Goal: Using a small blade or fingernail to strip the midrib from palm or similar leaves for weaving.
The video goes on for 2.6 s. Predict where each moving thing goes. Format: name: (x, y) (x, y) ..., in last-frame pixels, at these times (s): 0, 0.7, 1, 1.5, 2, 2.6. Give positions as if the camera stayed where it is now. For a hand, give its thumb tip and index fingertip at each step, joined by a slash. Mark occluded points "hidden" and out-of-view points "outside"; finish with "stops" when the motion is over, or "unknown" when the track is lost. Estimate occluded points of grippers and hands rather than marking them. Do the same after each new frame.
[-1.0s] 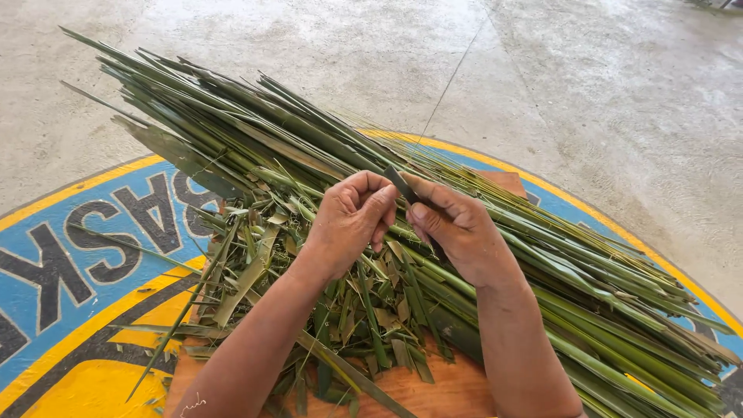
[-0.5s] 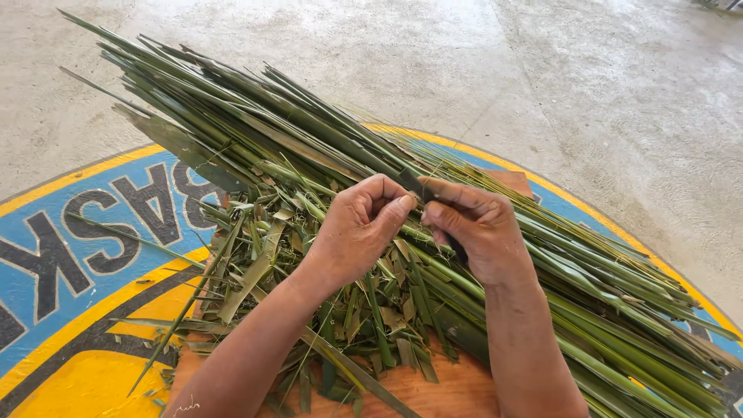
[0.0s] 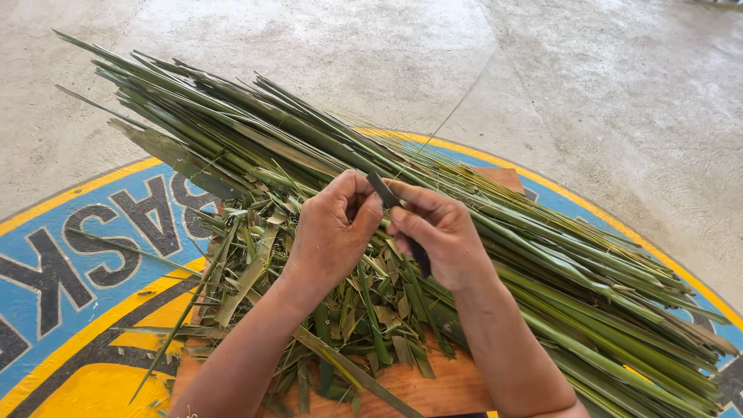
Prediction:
small dark knife: (397, 211) (537, 168) (395, 214) (537, 166) (407, 211) (442, 199)
thin palm leaf midrib: (441, 125) (375, 119) (407, 133) (467, 158) (441, 121) (438, 121)
left hand: (378, 197)/(375, 200) (350, 174)/(352, 185) (377, 194)/(381, 203) (366, 194)/(364, 210) (378, 194)/(382, 206) (379, 205)/(382, 215)
right hand: (402, 215)/(392, 181) (530, 156)/(535, 126) (394, 212)/(379, 183) (550, 149)/(546, 127) (413, 203)/(397, 173) (449, 197)/(434, 159)

